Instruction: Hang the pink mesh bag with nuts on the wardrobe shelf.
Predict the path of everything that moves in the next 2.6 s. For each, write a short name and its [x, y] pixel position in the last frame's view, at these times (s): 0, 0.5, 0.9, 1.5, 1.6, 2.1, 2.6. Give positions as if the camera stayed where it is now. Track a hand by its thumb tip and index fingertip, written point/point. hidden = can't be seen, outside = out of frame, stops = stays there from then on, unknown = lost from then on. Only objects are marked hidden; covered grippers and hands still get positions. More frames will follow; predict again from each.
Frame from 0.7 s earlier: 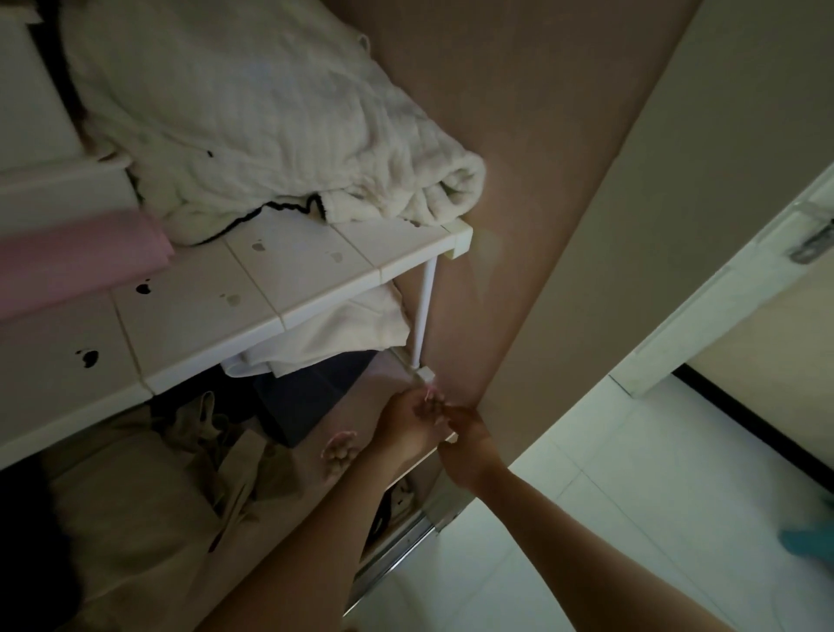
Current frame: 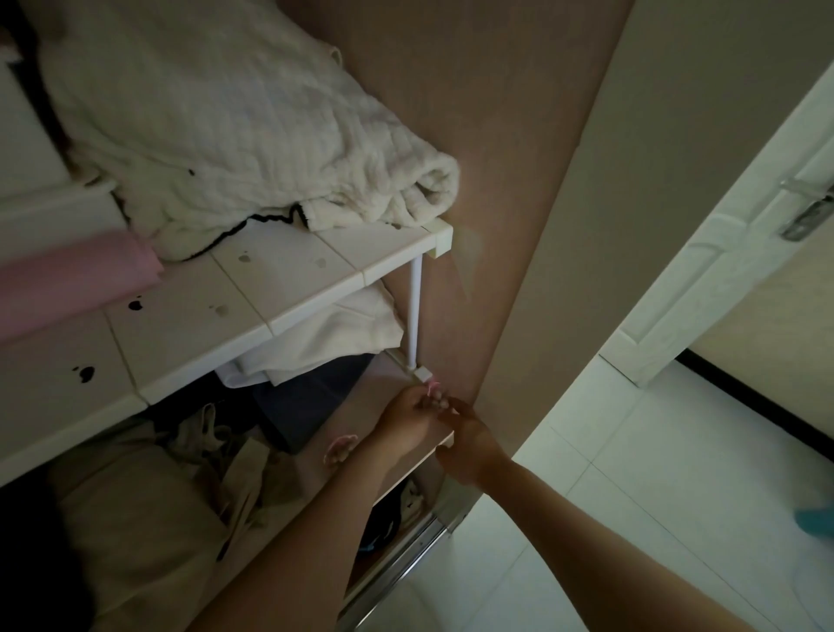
pink mesh bag of nuts: [340, 451] [351, 457] [352, 446] [535, 348] [598, 294] hidden hidden
left hand: [428, 396]/[436, 406] [356, 436]/[338, 440] unknown
right hand: [442, 442]/[432, 405] [371, 450]/[363, 425] [368, 469]/[356, 449] [512, 394]/[522, 296] [559, 341]/[583, 220] unknown

